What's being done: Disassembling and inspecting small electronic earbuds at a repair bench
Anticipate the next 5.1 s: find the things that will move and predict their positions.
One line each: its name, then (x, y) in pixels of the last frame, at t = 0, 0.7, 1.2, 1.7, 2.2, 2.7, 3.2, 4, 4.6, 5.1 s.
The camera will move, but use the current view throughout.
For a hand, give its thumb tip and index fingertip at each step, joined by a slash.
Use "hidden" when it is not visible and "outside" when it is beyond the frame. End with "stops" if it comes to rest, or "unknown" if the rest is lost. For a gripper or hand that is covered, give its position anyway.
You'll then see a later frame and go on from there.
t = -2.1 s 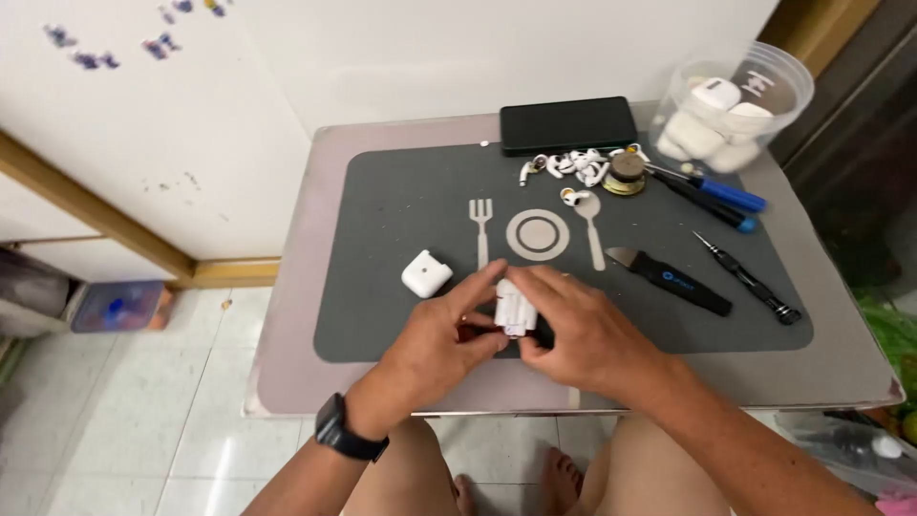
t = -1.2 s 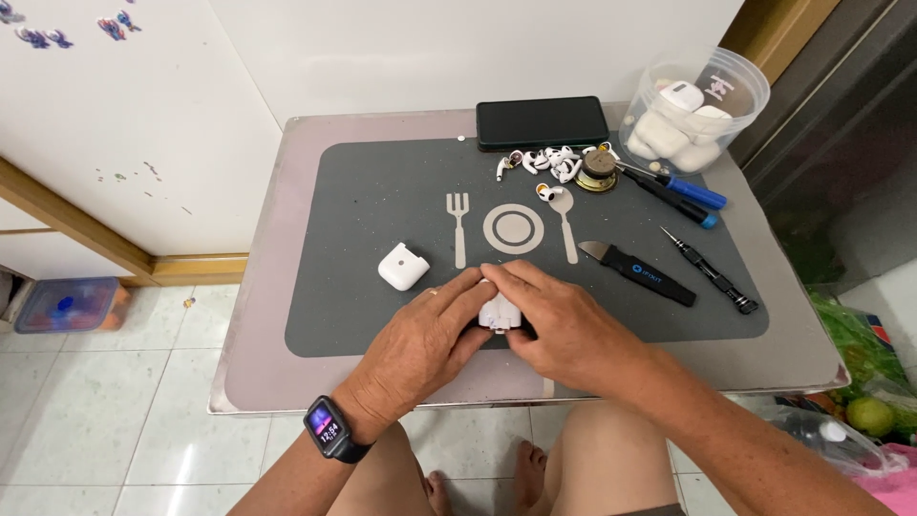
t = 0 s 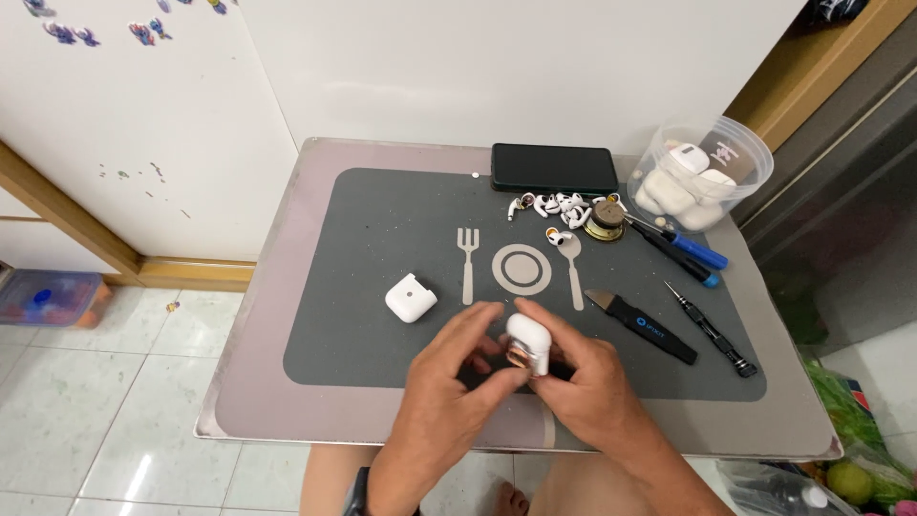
white charging case inner assembly with lid: (526, 344) (482, 328) (445, 318) (352, 300) (350, 325) (407, 322) (396, 322) stops
white charging case outer shell: (410, 298) (410, 298) (410, 298) (410, 298) (410, 298) (496, 277) (542, 272) (532, 274) (486, 288) (503, 279)
tiny white round button: (476, 175) (476, 175) (476, 175) (476, 175) (476, 175) (476, 175) (479, 172) (478, 244) (478, 328) hidden
left hand: (522, 369)/(505, 309) (500, 348)/(492, 310) (463, 329)/(444, 291) (351, 315)/(340, 273) (348, 322)/(335, 292) (416, 325)/(406, 293) (467, 183)/(459, 185) (375, 225)/(377, 240) (473, 329)/(463, 317) (489, 295)/(475, 295)
right hand: (527, 371)/(518, 303) (554, 440)/(563, 407) unknown

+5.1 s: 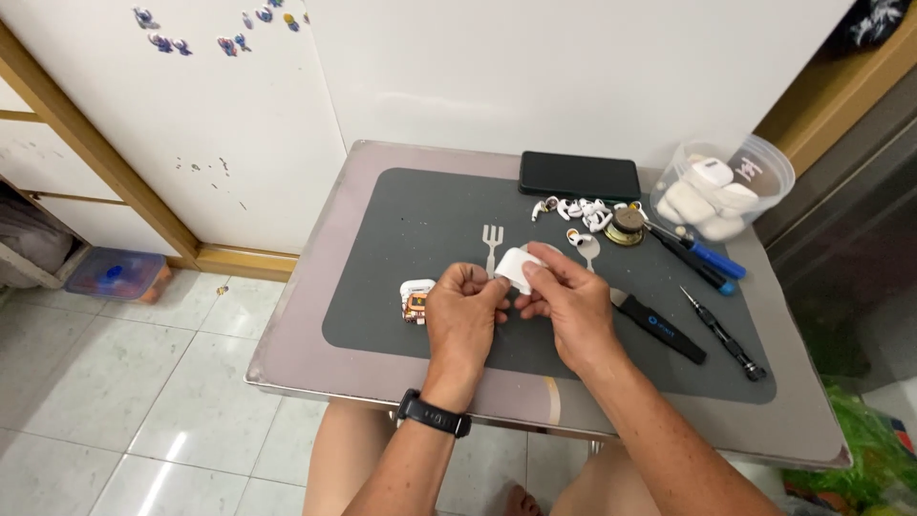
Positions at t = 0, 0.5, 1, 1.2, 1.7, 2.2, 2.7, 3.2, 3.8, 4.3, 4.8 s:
white charging case inner assembly with lid: (417, 300) (417, 300) (417, 300) (417, 300) (417, 300) (424, 297) (435, 225) (449, 216) (450, 214) (458, 220) (479, 231)
white charging case outer shell: (517, 268) (522, 273) (515, 279) (518, 279) (521, 270) (482, 241) (496, 220) (507, 213) (508, 215) stops
left hand: (505, 283)/(492, 283) (517, 274)/(501, 282) (514, 286)/(513, 282) (513, 287)/(515, 281) (429, 347)/(440, 328) (437, 320)/(427, 275) (459, 238)/(442, 213) (440, 215)/(438, 194) (452, 229)/(450, 199) (447, 222)/(461, 208) (488, 253)/(483, 219)
right hand: (527, 268)/(532, 250) (530, 268)/(528, 258) (524, 265)/(518, 258) (524, 269)/(517, 259) (528, 266)/(521, 259) (496, 239)/(484, 237) (509, 222)/(495, 219) (522, 217)/(515, 210) (517, 218)/(507, 211) stops

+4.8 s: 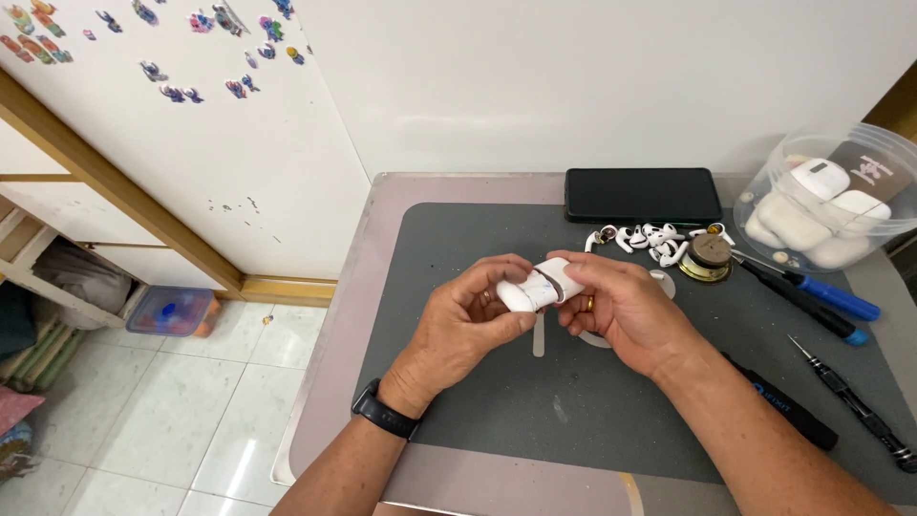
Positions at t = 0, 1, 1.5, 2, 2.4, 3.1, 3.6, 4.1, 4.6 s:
white charging case inner assembly with lid: (524, 292) (526, 289) (528, 297) (530, 311) (534, 313) (510, 296) (505, 290) stops
white charging case outer shell: (559, 278) (550, 279) (550, 283) (549, 297) (551, 298) (542, 296) (534, 289) stops
left hand: (538, 322)/(529, 277) (534, 314)/(525, 273) (515, 305)/(527, 273) (518, 318)/(544, 282) (526, 314)/(540, 279) (534, 308)/(542, 295) (525, 309)/(534, 305) (520, 298)/(534, 303) (522, 302)/(527, 299)
right hand: (571, 268)/(550, 257) (563, 272)/(547, 252) (562, 275)/(543, 257) (556, 286)/(534, 266) (561, 281)/(538, 263) (557, 276)/(544, 310) (545, 285)/(525, 282) (548, 283)/(524, 290) (554, 283)/(527, 275)

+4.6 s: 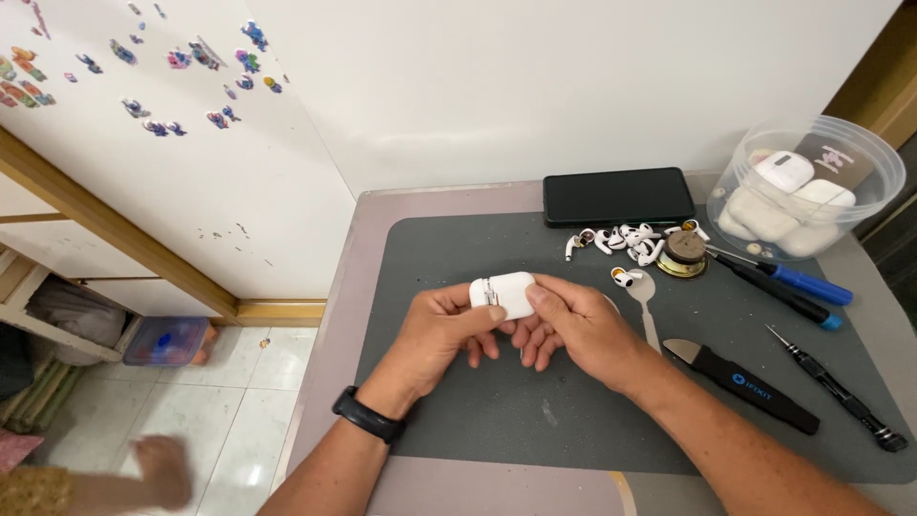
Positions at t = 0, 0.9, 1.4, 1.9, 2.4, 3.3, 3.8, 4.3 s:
white charging case inner assembly with lid: (484, 294) (485, 280) (500, 313) (506, 317) (508, 299) (496, 299) (510, 291) (512, 300)
white charging case outer shell: (513, 295) (499, 295) (510, 330) (514, 335) (520, 306) (522, 312) stops
left hand: (502, 309)/(507, 306) (524, 329)/(484, 263) (515, 354)/(504, 289) (517, 359)/(505, 300) (519, 329)/(502, 272) (487, 295)/(496, 272) stops
right hand: (532, 288)/(508, 282) (519, 306)/(502, 314) (529, 336)/(500, 281) (533, 341)/(508, 294) (520, 324)/(510, 291) (513, 333)/(501, 313) (507, 339)/(501, 320) (506, 344)/(498, 326)

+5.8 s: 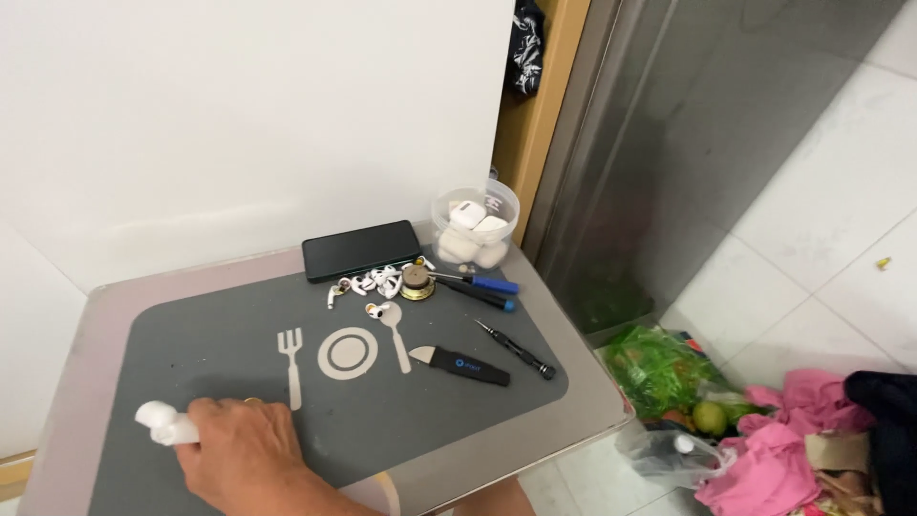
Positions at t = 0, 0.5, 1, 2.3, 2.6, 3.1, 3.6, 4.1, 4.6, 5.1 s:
white charging case inner assembly with lid: (158, 419) (167, 405) (202, 381) (286, 357) (273, 371) (334, 281) hidden hidden hidden hidden
white charging case outer shell: (179, 431) (191, 420) (222, 398) (291, 371) (282, 388) (359, 282) hidden hidden hidden hidden
bunch of white earbuds: (377, 281) (377, 281) (377, 281) (377, 281) (377, 281) (377, 281) (377, 281) (398, 278) (401, 289) (359, 344)
round brass speaker magnet: (417, 282) (417, 282) (417, 282) (417, 282) (417, 282) (417, 282) (417, 282) (417, 282) (417, 282) (455, 295)
black screwdriver with light blue cap: (477, 294) (477, 294) (477, 294) (477, 294) (477, 294) (477, 294) (477, 294) (477, 294) (461, 280) (500, 297)
right hand: (186, 441)/(210, 438) (178, 432)/(205, 425) (200, 417)/(229, 407) (275, 403)/(287, 404) (272, 410)/(282, 408) (361, 302)/(360, 265) (438, 259)/(441, 248) (475, 353)/(475, 330) (467, 289)/(456, 269) (501, 302)/(482, 289)

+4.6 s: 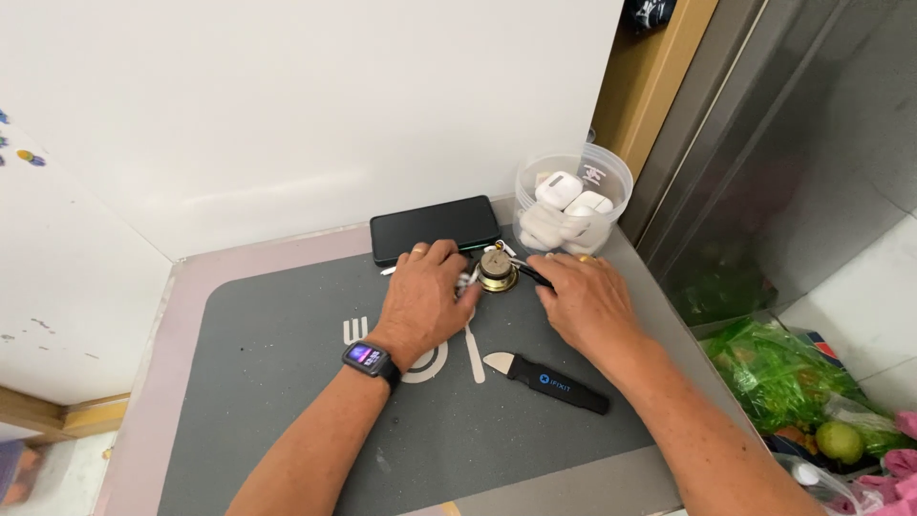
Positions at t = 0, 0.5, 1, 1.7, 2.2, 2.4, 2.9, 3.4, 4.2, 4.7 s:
bunch of white earbuds: (466, 281) (416, 348) stops
round brass speaker magnet: (496, 269) (529, 297) stops
blue-handled screwdriver: (570, 289) (565, 296) (612, 292) stops
black screwdriver with light blue cap: (536, 275) (583, 301) (611, 307) stops
single white earbud: hidden (372, 290) (372, 290) (372, 290) (372, 290) (372, 290) (372, 290) (367, 305) (335, 432) (333, 387)
left hand: (476, 287)/(464, 275) (441, 345)/(432, 345) (497, 263)/(508, 265) (537, 276)/(524, 285) (472, 260)/(472, 268) (420, 295)/(427, 310) (358, 284)/(371, 261) (365, 311)/(374, 297) (338, 438)/(343, 410) (311, 429)/(313, 385)
right hand: (542, 287)/(531, 263) (584, 307)/(561, 288) (631, 351)/(625, 339) (539, 404)/(535, 395) (537, 406)/(535, 393) (536, 403)/(533, 388) (493, 379)/(486, 371) (457, 337)/(435, 331) (382, 494)/(378, 422) (350, 391)/(340, 376)

